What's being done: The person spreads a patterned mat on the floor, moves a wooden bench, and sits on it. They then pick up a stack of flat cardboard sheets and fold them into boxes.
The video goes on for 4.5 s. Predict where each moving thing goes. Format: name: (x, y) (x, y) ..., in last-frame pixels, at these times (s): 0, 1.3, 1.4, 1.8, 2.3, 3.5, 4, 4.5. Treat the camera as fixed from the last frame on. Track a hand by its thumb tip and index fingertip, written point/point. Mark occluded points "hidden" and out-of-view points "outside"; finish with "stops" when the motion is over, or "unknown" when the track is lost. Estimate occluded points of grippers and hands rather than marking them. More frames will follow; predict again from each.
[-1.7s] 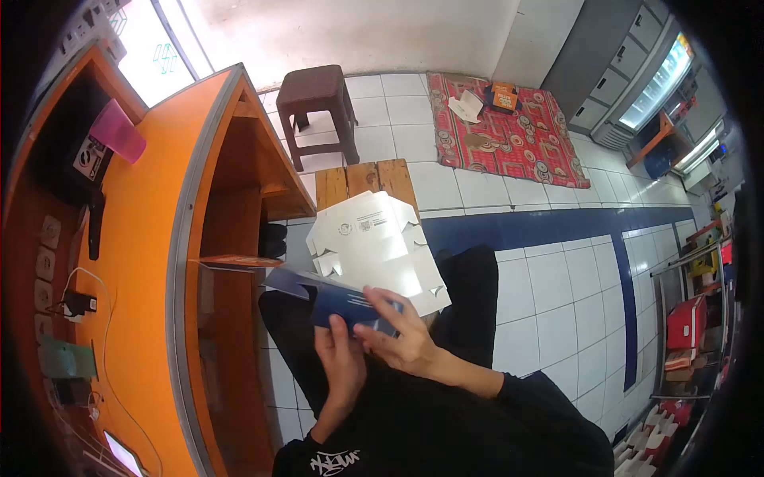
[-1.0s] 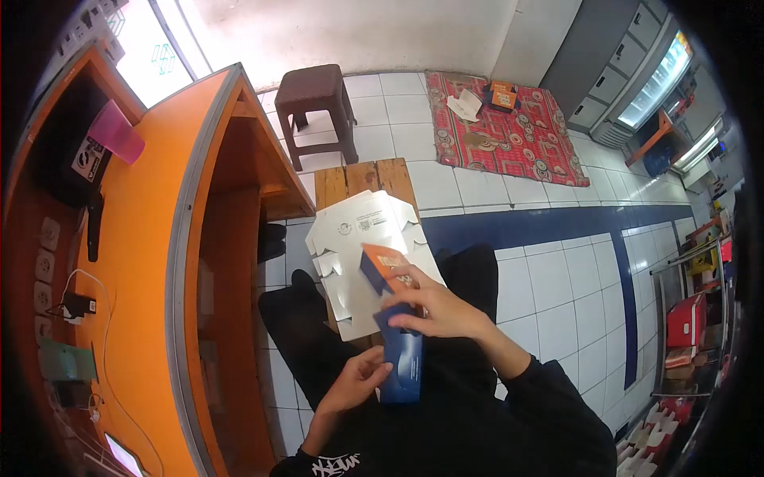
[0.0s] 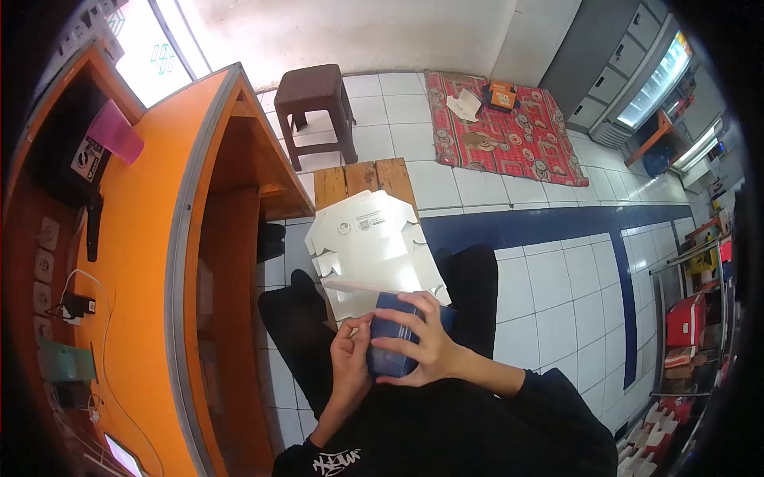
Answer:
blue and orange cardboard box: (392, 330) (397, 343) (399, 350) (400, 351) (394, 328) (350, 326) (336, 306) (349, 291)
left hand: (362, 323)/(369, 311) (399, 356)/(399, 356) (404, 359)/(405, 363) (407, 362)/(413, 364) (384, 327)/(390, 320) (367, 327)/(357, 310) (388, 344)/(389, 327) (414, 341)/(387, 304)
right hand: (384, 375)/(377, 340) (434, 360)/(433, 352) (423, 371)/(422, 363) (413, 340)/(413, 336) (401, 332)/(401, 306) (396, 342)/(391, 325) (397, 331)/(381, 290) (398, 336)/(411, 273)

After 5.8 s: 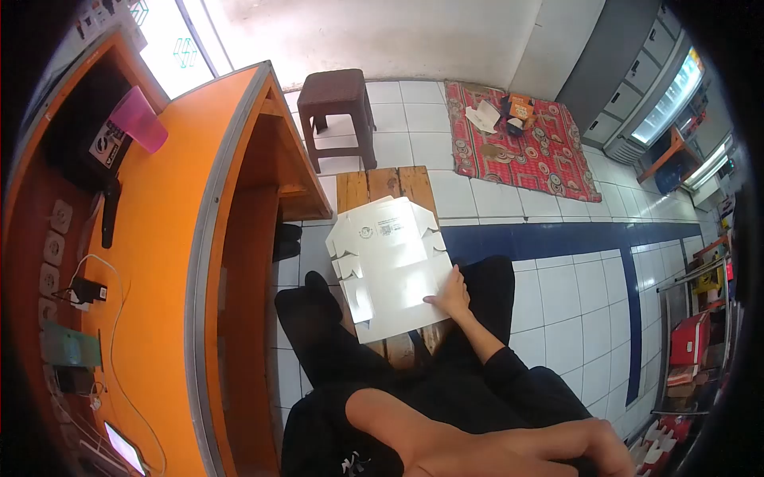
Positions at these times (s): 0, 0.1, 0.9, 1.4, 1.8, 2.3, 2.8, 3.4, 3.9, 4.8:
blue and orange cardboard box: (393, 270) (393, 269) (363, 275) (370, 283) (373, 296) (378, 305) (410, 329) (403, 335) (413, 316) (415, 342)
left hand: outside outside (369, 294)/(356, 284) (357, 287)/(367, 278) (351, 293)/(362, 285) (386, 310)/(374, 291) (415, 362)/(423, 361) (413, 360)/(409, 341) (369, 326)/(389, 315) (413, 364)/(415, 352)
right hand: (426, 298)/(458, 264) (428, 296)/(457, 264) (393, 348)/(385, 313) (396, 345)/(387, 322) (408, 352)/(397, 339) (407, 336)/(403, 297) (420, 345)/(418, 327) (414, 362)/(409, 342) (416, 352)/(423, 323) (436, 336)/(438, 328)

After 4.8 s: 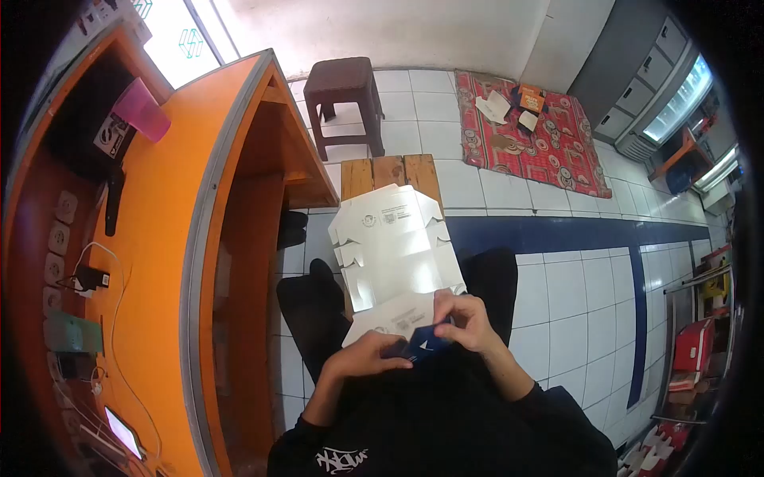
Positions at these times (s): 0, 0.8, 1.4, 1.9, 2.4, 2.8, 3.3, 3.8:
blue and orange cardboard box: (408, 334) (400, 357) (357, 280) (358, 298) (369, 262) (352, 291) (380, 303) (525, 76)
left hand: (408, 357)/(411, 344) (414, 358)/(421, 351) (348, 287)/(344, 273) (374, 310)/(362, 285) (402, 329)/(387, 296) (399, 313)/(396, 302) (341, 281)/(315, 254) (350, 281)/(336, 253)
right hand: (431, 328)/(434, 321) (421, 357)/(413, 347) (397, 333)/(395, 317) (408, 328)/(398, 313) (405, 313)/(408, 261) (408, 311)/(401, 283) (429, 314)/(421, 277) (548, 141)/(533, 141)

